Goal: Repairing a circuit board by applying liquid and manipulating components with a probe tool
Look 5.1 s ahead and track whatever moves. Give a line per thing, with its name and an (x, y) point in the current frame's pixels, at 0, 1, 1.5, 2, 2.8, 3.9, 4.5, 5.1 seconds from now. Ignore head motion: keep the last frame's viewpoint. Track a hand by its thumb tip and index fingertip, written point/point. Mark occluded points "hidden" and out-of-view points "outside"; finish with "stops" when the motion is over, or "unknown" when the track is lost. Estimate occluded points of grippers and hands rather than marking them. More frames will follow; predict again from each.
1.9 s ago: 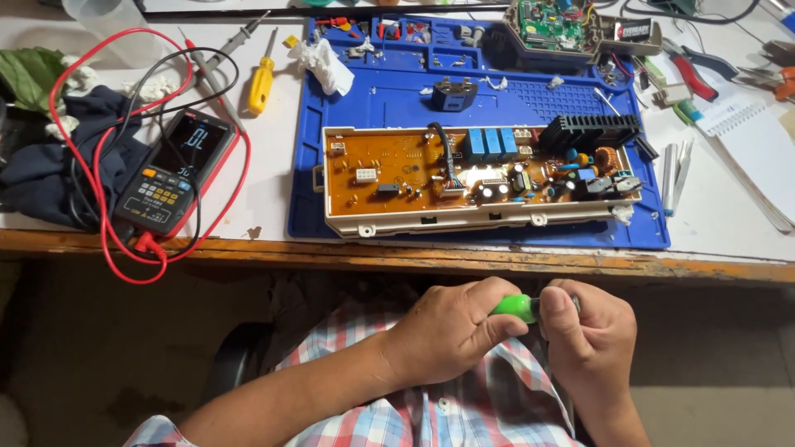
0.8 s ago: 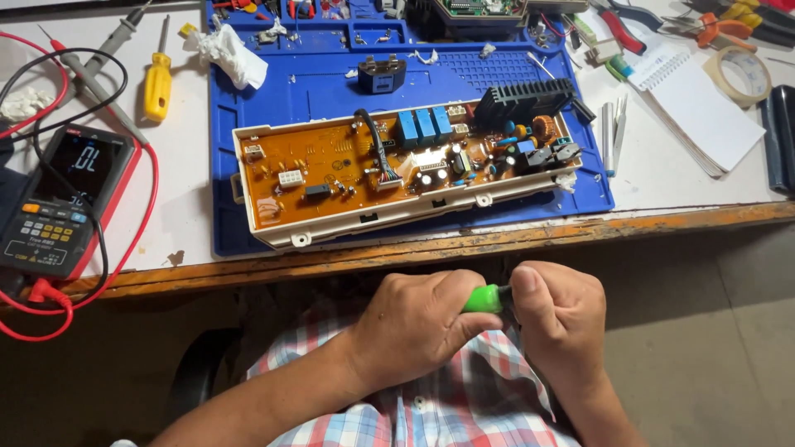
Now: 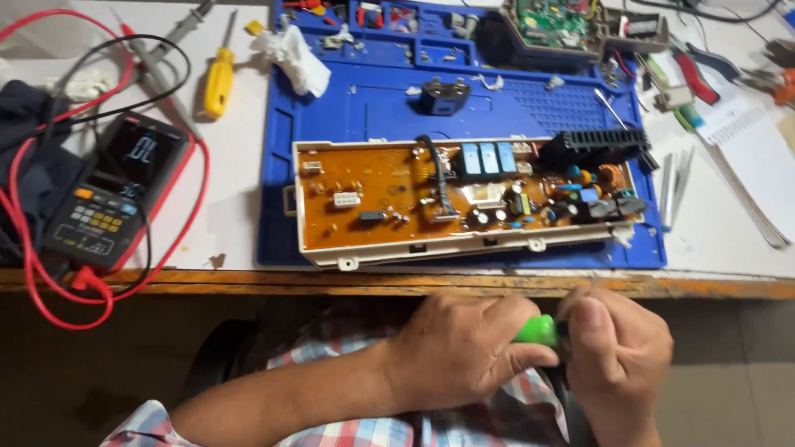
small green bottle: (535, 330) (521, 338) (521, 328) (510, 309) (504, 309) stops
black cap with applicator brush: (568, 333) (578, 339) (565, 330) (639, 295) (608, 229) (587, 226) (599, 223) (601, 224)
left hand: (554, 358)/(513, 328) (536, 342)/(489, 359) (533, 346)/(498, 351) (523, 322)/(495, 345) (510, 330)/(506, 311) stops
right hand: (587, 293)/(565, 336) (568, 352)/(570, 314) (582, 341)/(578, 329) (626, 311)/(628, 279) (606, 238)/(615, 215) (595, 235)/(599, 205) (602, 232)/(603, 201) (602, 232)/(610, 200)

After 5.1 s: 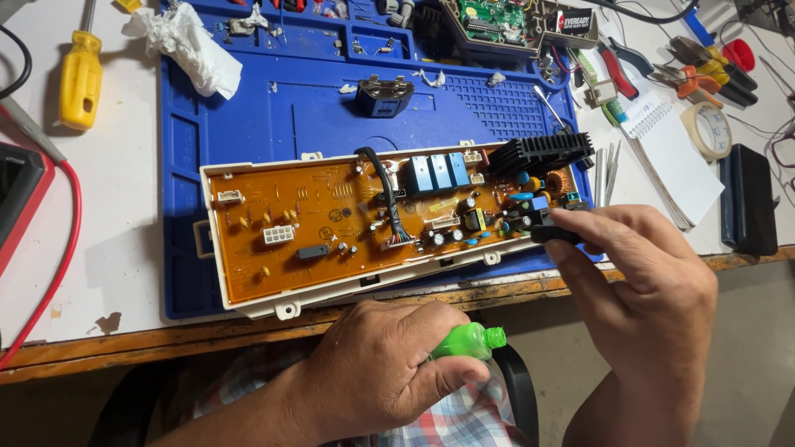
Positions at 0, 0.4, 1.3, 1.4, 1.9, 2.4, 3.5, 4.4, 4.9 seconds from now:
small green bottle: (466, 341) (465, 340) (466, 328) stops
black cap with applicator brush: (553, 233) (551, 229) (598, 287) (589, 317) (563, 320) (551, 320) (563, 313) (554, 238) (549, 236)
left hand: (475, 372)/(465, 335) (476, 372)/(463, 337) (477, 366)/(475, 322) (477, 361)/(472, 314) (477, 361)/(470, 310) (478, 362)/(471, 311) (480, 358)/(471, 309) stops
right hand: (553, 240)/(561, 209) (556, 232)/(562, 201) (609, 290)/(617, 253) (615, 326)/(617, 279) (582, 333)/(588, 289) (563, 333)/(564, 295) (574, 322)/(563, 298) (558, 241)/(564, 219) (552, 240)/(565, 213)

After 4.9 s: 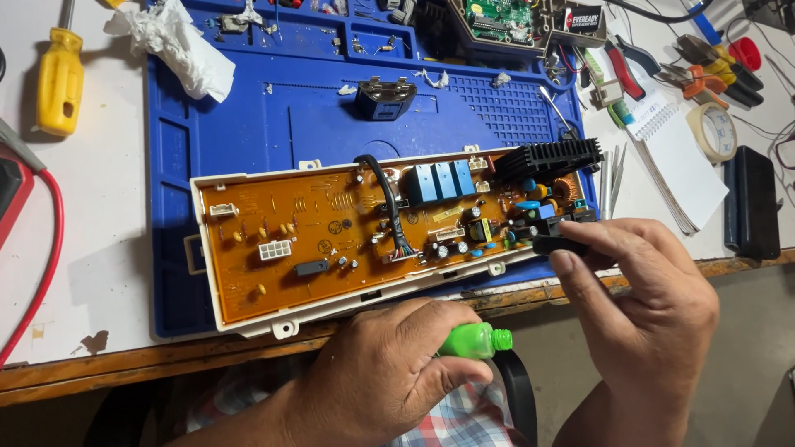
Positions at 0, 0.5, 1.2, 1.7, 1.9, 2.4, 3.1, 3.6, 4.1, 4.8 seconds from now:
black cap with applicator brush: (555, 246) (568, 242) (563, 240) (553, 248) (548, 246) (550, 240) (544, 227) (532, 240) (528, 235) (596, 321)
right hand: (559, 250)/(572, 223) (565, 246)/(578, 219) (568, 240)/(581, 216) (559, 246)/(570, 222) (552, 247)/(563, 221) (550, 244)/(562, 219) (546, 229)/(554, 201) (530, 237)/(532, 219) (530, 232)/(533, 215) (614, 335)/(624, 292)

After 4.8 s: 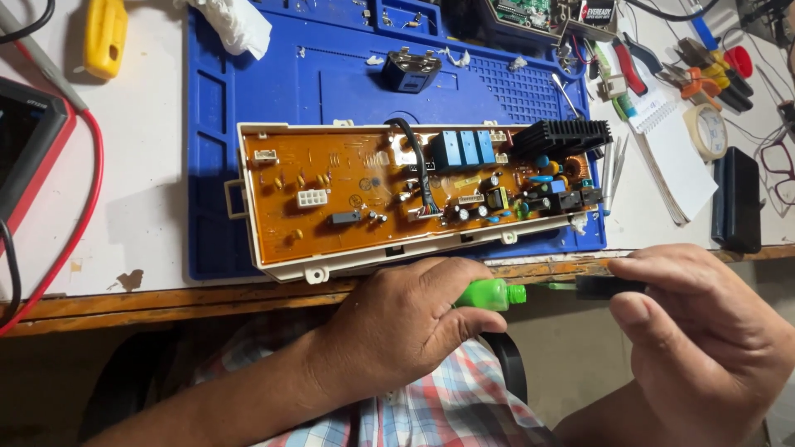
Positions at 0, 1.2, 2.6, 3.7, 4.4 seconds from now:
black cap with applicator brush: (605, 287) (565, 291) (561, 195) (547, 195) (545, 197)
right hand: (622, 298)/(632, 261) (578, 300)/(568, 273) (567, 193)/(571, 181) (556, 192)/(558, 176) (556, 194)/(559, 180)

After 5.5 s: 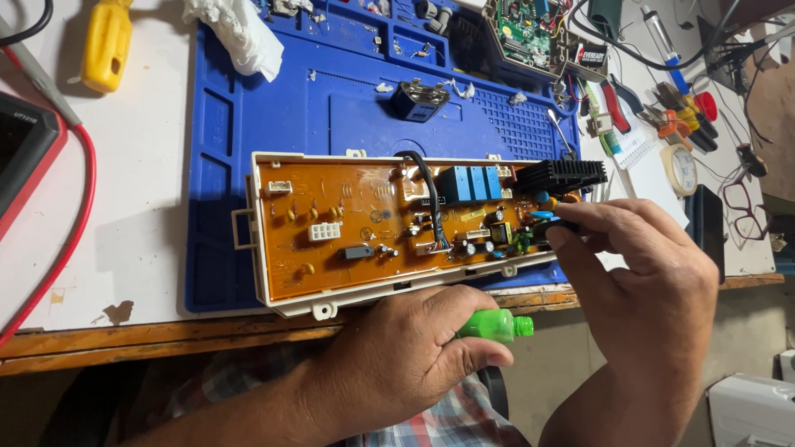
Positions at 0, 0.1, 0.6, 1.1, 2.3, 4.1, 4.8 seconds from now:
small green bottle: (492, 325) (494, 326) (493, 327) (492, 326) (493, 324) hidden (545, 419)
black cap with applicator brush: (553, 228) (561, 227) (565, 247) (550, 241) (569, 251) hidden hidden
right hand: (560, 226)/(563, 211) (563, 225)/(566, 210) (566, 247)/(571, 232) (551, 242)/(556, 229) (574, 249)/(583, 233) outside outside

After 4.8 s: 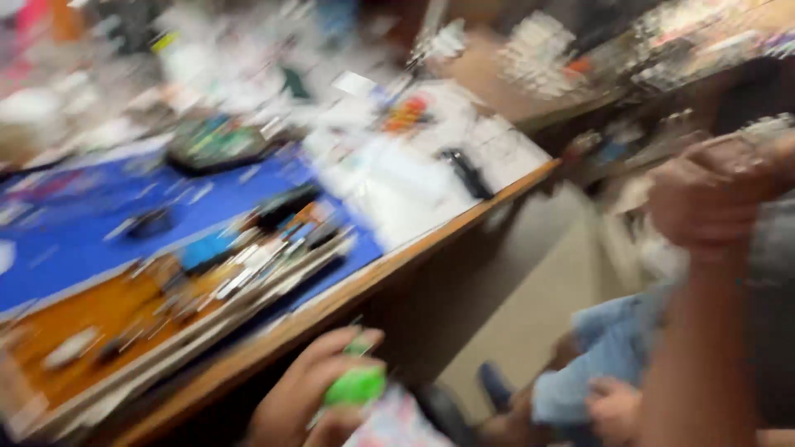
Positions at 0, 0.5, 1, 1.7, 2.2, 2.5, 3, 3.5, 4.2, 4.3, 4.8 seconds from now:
small green bottle: (355, 386) (326, 363) (331, 332) (60, 326) (84, 269) (107, 281) (167, 296) (186, 285) stops
black cap with applicator brush: hidden (342, 331) (354, 307) (361, 241) (358, 225) (363, 242) (362, 243) (302, 247) (225, 263) (222, 261) (240, 256)
orange circuit board in white tray: (168, 310) (168, 310) (168, 310) (168, 310) (214, 309) (211, 314) (212, 328) (222, 311) stops
left hand: (363, 417)/(380, 377) (325, 379)/(345, 349) (333, 338)/(343, 318) (110, 325)/(68, 315) (93, 263)/(83, 260) (130, 279)/(110, 270) (185, 301)/(153, 282) (205, 295)/(169, 269) (206, 293)/(176, 265) (205, 292)/(175, 267) (205, 287)/(173, 273)
right hand: (661, 201)/(656, 230) (370, 347)/(354, 319) (354, 326)/(347, 294) (366, 245)/(364, 233) (368, 228)/(373, 219) (374, 244)/(376, 231) (369, 229)/(376, 206) (317, 247)/(307, 233) (251, 266)/(236, 243) (247, 259)/(232, 243) (257, 250)/(254, 240)

